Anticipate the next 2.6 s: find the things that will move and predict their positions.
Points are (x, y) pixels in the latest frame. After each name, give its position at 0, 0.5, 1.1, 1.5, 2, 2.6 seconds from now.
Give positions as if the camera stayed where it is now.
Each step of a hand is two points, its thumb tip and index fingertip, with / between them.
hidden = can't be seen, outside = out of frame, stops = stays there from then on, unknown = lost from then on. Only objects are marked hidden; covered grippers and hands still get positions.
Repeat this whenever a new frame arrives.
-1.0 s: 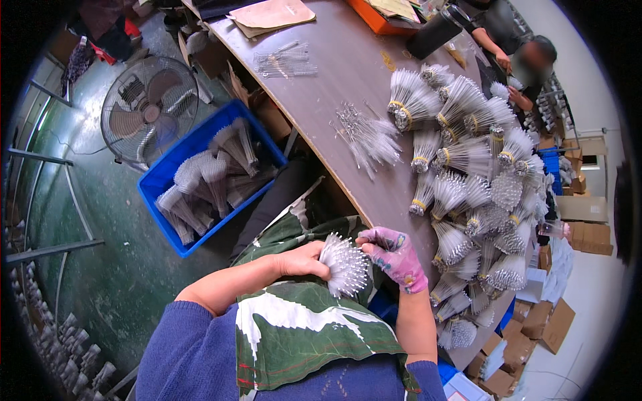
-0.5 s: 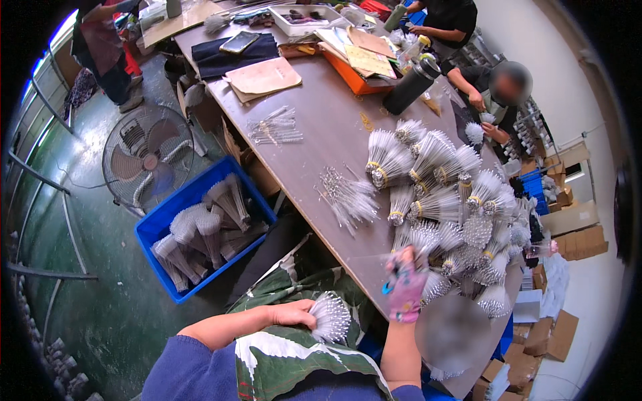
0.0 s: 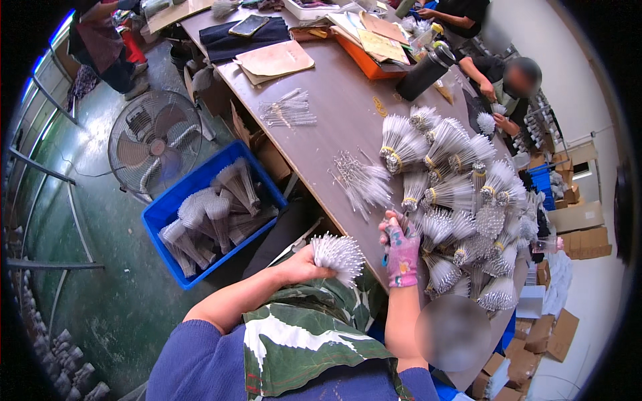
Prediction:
bundle of thin white-tipped clear tubes: (337, 258) (344, 264) (333, 297) stops
left hand: (334, 276)/(346, 254) (338, 281)/(350, 262) (318, 307)/(336, 294) (331, 275)/(338, 286) (334, 284)/(337, 287) (337, 280)/(338, 283)
right hand: (391, 219)/(390, 212) (371, 241)/(367, 236) (351, 281)/(347, 275) (347, 281)/(342, 277) (350, 284)/(343, 272) (365, 282)/(354, 288)

